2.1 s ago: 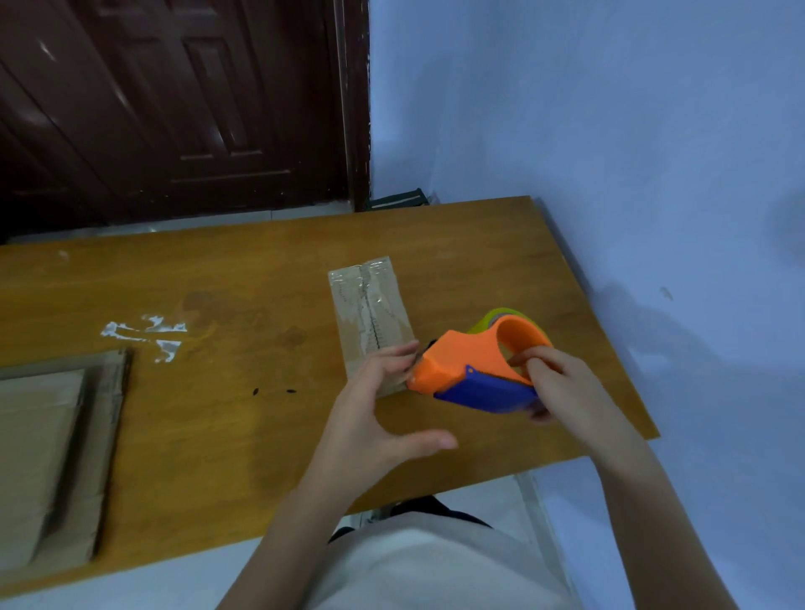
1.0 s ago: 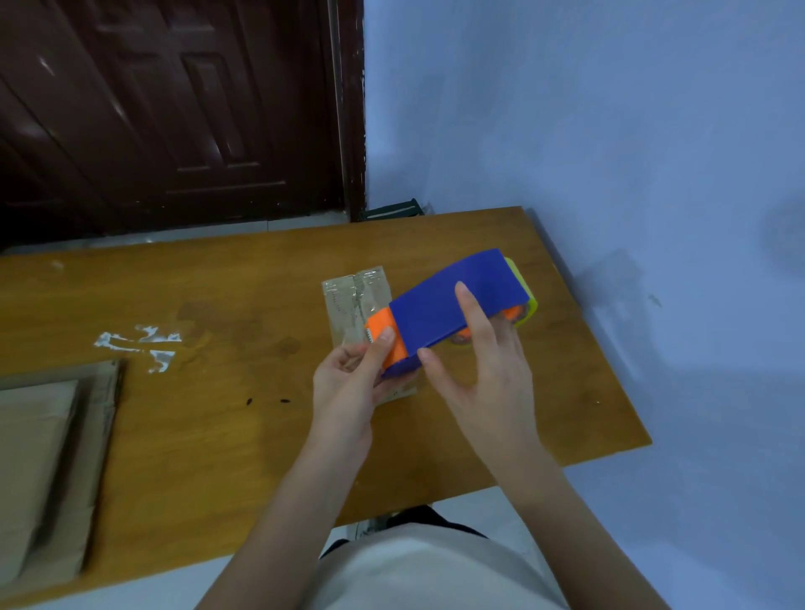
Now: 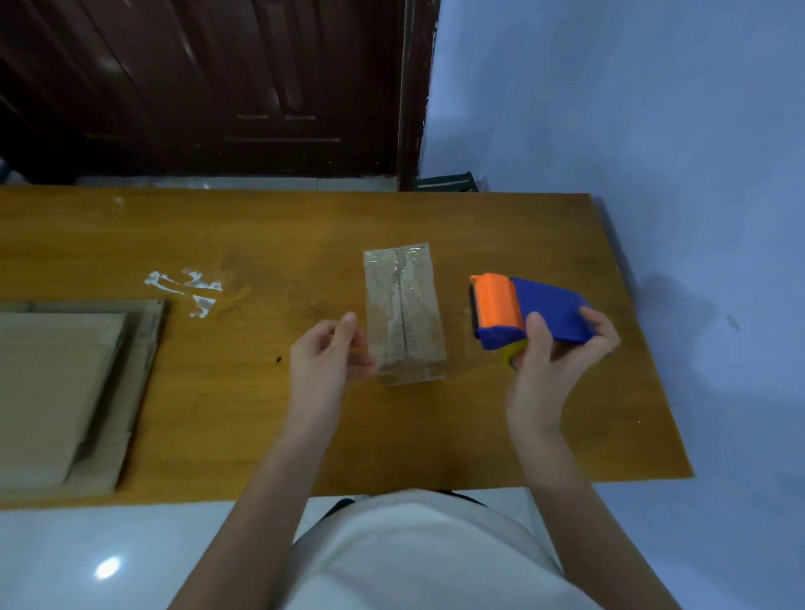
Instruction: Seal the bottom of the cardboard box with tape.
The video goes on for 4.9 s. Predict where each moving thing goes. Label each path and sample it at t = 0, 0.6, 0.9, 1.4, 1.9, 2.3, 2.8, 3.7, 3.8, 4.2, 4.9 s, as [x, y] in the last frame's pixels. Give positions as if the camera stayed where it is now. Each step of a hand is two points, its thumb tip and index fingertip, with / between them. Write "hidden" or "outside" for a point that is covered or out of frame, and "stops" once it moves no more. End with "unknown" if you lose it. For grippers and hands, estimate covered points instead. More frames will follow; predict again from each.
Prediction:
orange and blue tape dispenser: [526, 314] [510, 320] [504, 321] [474, 328] [479, 324] [504, 326] stops
left hand: [354, 314]/[367, 334] [452, 349]/[428, 342] [405, 336]/[415, 343] [381, 332]/[370, 357] [332, 346]/[322, 370] [321, 340]/[318, 362] [336, 345]/[327, 364] [364, 348]/[357, 365] [370, 350]/[365, 366] [345, 361]/[341, 353] [421, 379]/[410, 343]
right hand: [533, 315]/[580, 309] [495, 320]/[548, 308] [501, 319]/[547, 309] [465, 328]/[513, 309] [463, 323]/[514, 306] [452, 339]/[502, 306] [441, 338]/[473, 311] [443, 342]/[454, 325] [445, 346]/[456, 324] [445, 344]/[459, 321] [445, 340]/[466, 317]

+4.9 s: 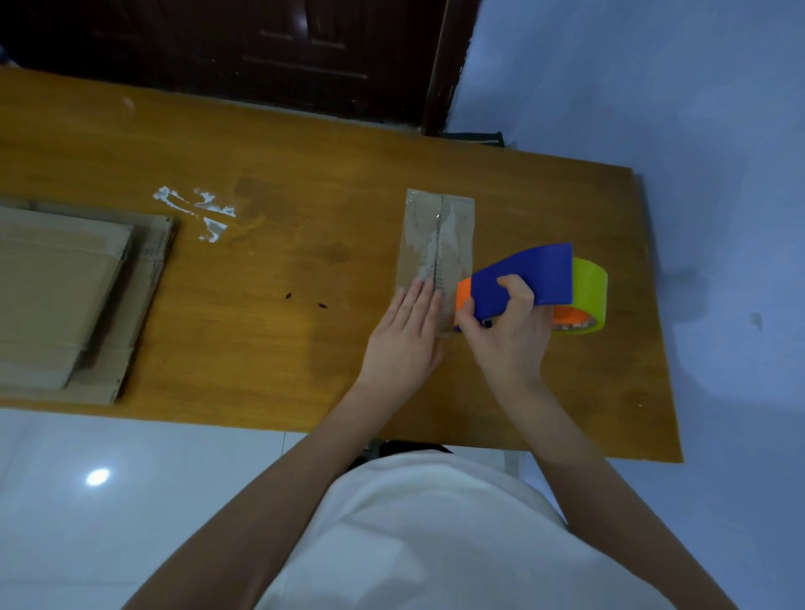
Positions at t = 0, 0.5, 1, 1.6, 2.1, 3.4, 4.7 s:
orange and blue tape dispenser: [533, 288] [555, 301] [577, 302] [541, 296] [521, 330] [523, 366] [531, 382]
left hand: [437, 333]/[429, 295] [420, 323]/[433, 294] [414, 331]/[448, 294] [423, 331]/[450, 295] [422, 333]/[445, 297] [512, 391]/[514, 386] [519, 378]/[524, 381]
right hand: [471, 295]/[500, 272] [522, 294]/[578, 283] [524, 308]/[575, 288] [488, 300]/[525, 277] [474, 330]/[509, 303] [558, 329]/[564, 336] [577, 362]/[560, 364]

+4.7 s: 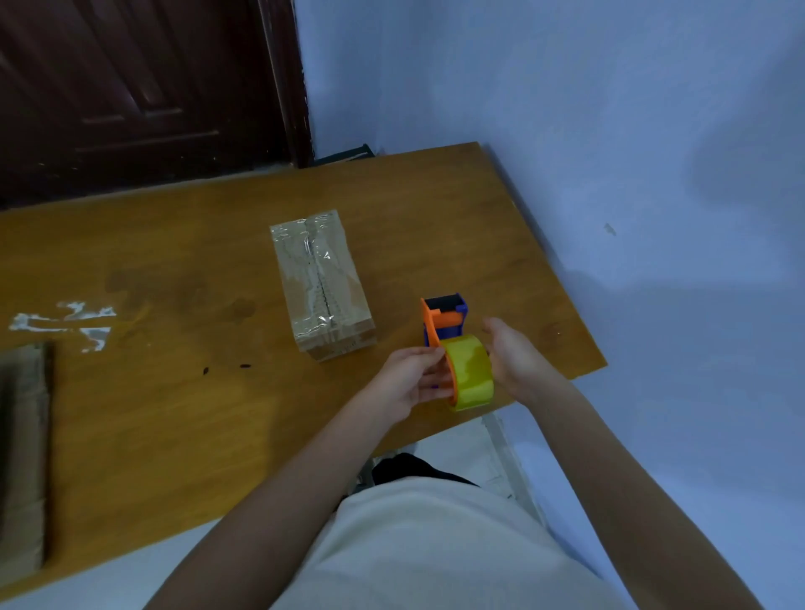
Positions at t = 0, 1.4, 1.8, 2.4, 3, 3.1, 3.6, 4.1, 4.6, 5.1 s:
orange and blue tape dispenser: [458, 352] [458, 330] stops
small taped cardboard box: [322, 284] [322, 284] [322, 284] [334, 297] [324, 307] stops
left hand: [446, 353]/[451, 354] [377, 370]/[393, 368] [276, 351]/[271, 334] [293, 362]/[296, 330] [311, 374]/[291, 350] [308, 376]/[290, 349] [319, 374]/[297, 328] [321, 365]/[312, 345] [334, 375]/[311, 351] [312, 375]/[311, 355]
right hand: [485, 319]/[477, 326] [510, 280]/[491, 290] [399, 299]/[391, 285] [390, 341]/[378, 320] [369, 360]/[368, 331] [372, 360]/[368, 329] [363, 359]/[363, 320] [367, 356]/[357, 326] [349, 365]/[359, 336] [361, 352]/[360, 339]

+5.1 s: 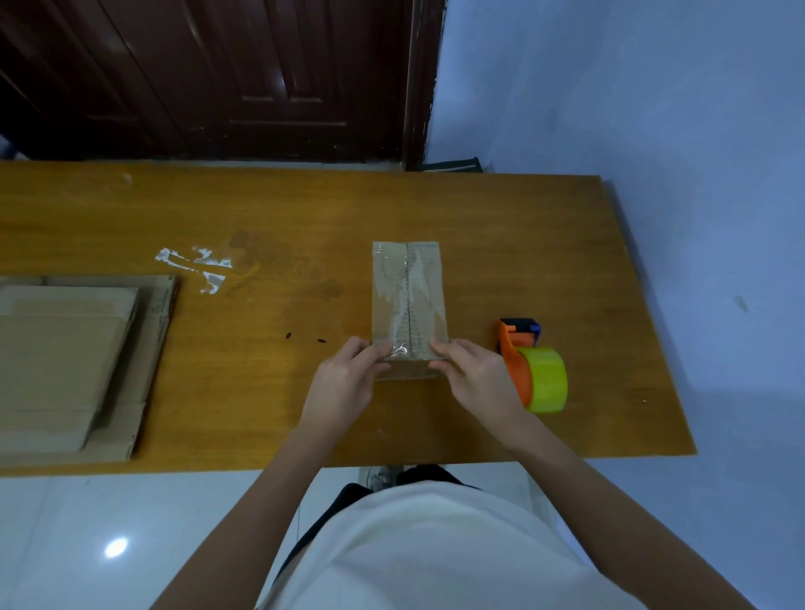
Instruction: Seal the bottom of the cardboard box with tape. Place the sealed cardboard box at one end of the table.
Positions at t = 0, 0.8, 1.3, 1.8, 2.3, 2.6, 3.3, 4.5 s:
small taped cardboard box: [409, 307] [406, 312] [404, 313] [412, 316] [404, 320] [389, 310] [163, 313] outside
left hand: [381, 368]/[386, 349] [389, 374]/[381, 363] [375, 367]/[385, 330] [430, 228]/[405, 226] [426, 246]/[391, 253] [406, 226]/[364, 227] [120, 351]/[66, 349] outside
right hand: [433, 360]/[434, 347] [428, 369]/[432, 349] [441, 362]/[446, 316] [462, 350]/[440, 393] [440, 333]/[409, 360] [430, 316]/[418, 339] [218, 316]/[244, 270] outside

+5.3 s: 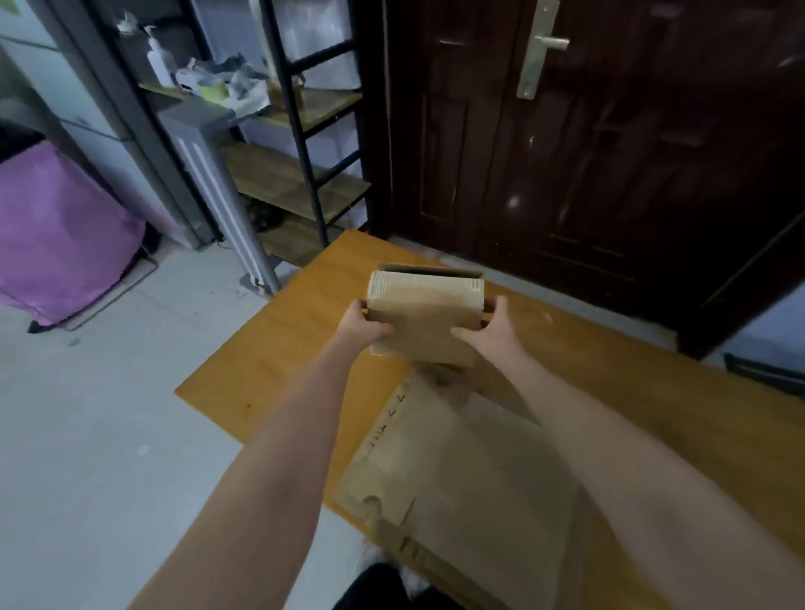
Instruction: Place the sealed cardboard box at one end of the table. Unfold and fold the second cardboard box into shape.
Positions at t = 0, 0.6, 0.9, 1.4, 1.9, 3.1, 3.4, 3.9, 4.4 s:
small taped cardboard box: [425, 314] [476, 278] stops
plain folding cardboard box: [465, 491] [465, 491] [465, 491] [465, 491] [465, 491] [469, 480] [484, 482] outside outside
left hand: [393, 324]/[366, 304] [445, 279]/[432, 258] [440, 282]/[432, 260] [423, 317]/[419, 316] [408, 433]/[397, 404] [458, 437]/[415, 411] [496, 441]/[441, 409] [651, 564]/[575, 462] outside/[799, 594]
right hand: [450, 327]/[479, 306] [494, 295]/[520, 280] [502, 309]/[515, 290] [528, 359]/[555, 340] [536, 505]/[560, 500] [523, 520]/[557, 536] [559, 550]/[581, 546] outside outside

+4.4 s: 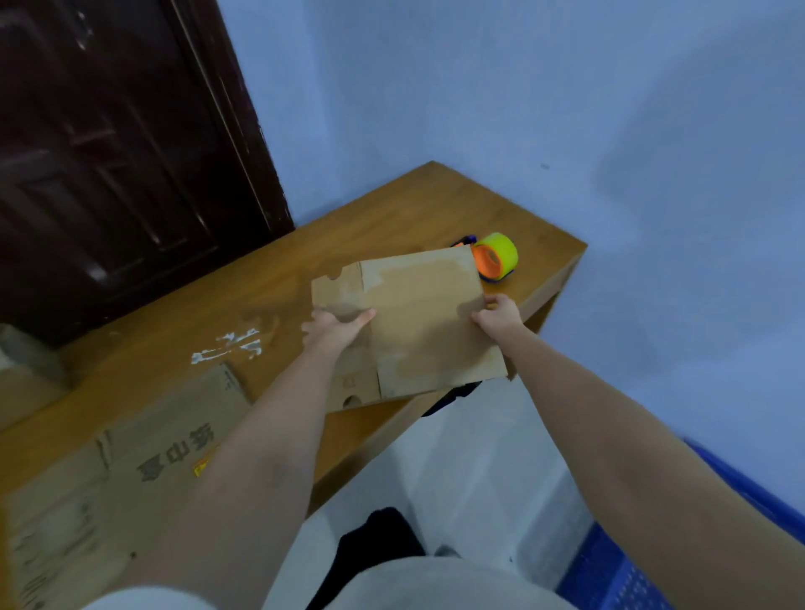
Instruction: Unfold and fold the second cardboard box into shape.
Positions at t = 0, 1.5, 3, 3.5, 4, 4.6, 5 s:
plain folding cardboard box: [405, 327] [370, 222] [409, 253] [415, 244] [416, 241] [415, 242] [417, 236]
left hand: [374, 310]/[313, 313] [342, 200]/[326, 219] [368, 261]/[361, 256] [357, 243]/[357, 232] [378, 243]/[350, 216] [389, 243]/[351, 215] [387, 223]/[347, 222]
right hand: [476, 312]/[483, 300] [406, 200]/[409, 200] [445, 201]/[435, 214] [443, 193]/[437, 197] [443, 205]/[421, 177] [438, 206]/[415, 175] [461, 199]/[433, 191]

